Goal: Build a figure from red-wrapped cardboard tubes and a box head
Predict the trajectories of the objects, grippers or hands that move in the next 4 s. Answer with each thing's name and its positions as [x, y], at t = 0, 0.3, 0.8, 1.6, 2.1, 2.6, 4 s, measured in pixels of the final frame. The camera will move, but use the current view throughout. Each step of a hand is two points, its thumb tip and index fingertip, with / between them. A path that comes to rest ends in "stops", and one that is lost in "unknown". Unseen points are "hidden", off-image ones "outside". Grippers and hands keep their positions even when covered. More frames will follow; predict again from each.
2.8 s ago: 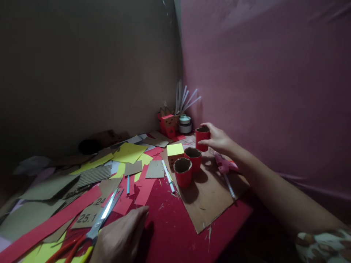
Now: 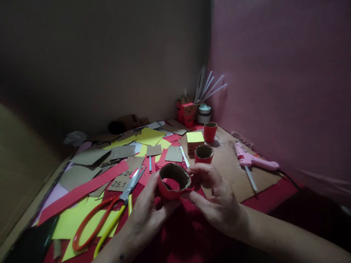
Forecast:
red-wrapped cardboard tube: [174, 182] [176, 186] [185, 200] [177, 193] [181, 192] [183, 192] [289, 162]
left hand: [179, 196]/[176, 175] [183, 200]/[180, 175] [182, 209]/[184, 175] [177, 204]/[178, 215] [177, 205]/[179, 196] [174, 203]/[183, 208] [252, 176]/[245, 165]
right hand: [188, 191]/[189, 170] [179, 206]/[180, 159] [178, 226]/[172, 181] [182, 200]/[175, 177] [190, 200]/[178, 176] [187, 201]/[178, 180] [284, 164]/[281, 149]

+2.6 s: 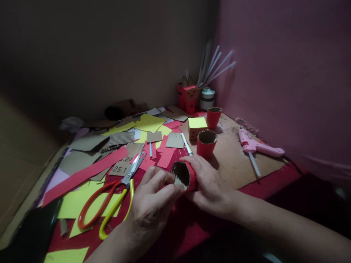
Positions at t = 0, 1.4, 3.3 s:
red-wrapped cardboard tube: [184, 177] [305, 147] [256, 117]
left hand: [176, 187]/[184, 192] [256, 162]/[249, 151] unknown
right hand: [188, 186]/[179, 165] [293, 149]/[290, 134] [243, 133]/[249, 108]

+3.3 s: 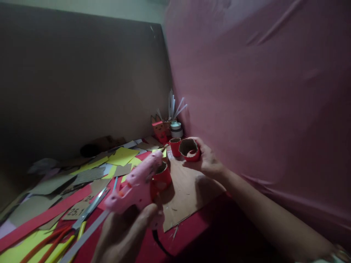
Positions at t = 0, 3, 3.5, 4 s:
red-wrapped cardboard tube: [190, 150] [184, 166] stops
right hand: [181, 165]/[184, 143] [182, 175]/[174, 159] stops

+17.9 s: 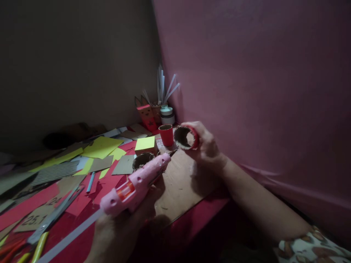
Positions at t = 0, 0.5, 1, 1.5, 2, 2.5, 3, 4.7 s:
red-wrapped cardboard tube: [186, 138] [271, 125] [212, 152] [198, 158] [180, 168] [173, 181] [177, 179] [173, 188]
pink hot glue gun: [136, 187] [197, 152] stops
yellow-topped cardboard box head: [146, 147] [146, 147] [146, 147] [146, 147] [97, 133] [103, 150] [95, 148] hidden
right hand: [183, 145]/[182, 127] [228, 139]/[244, 114] [197, 162]/[203, 144] [186, 171]/[190, 145] [166, 190]/[170, 160] [164, 203]/[166, 171] [181, 172]/[171, 169] [176, 213]/[166, 177]

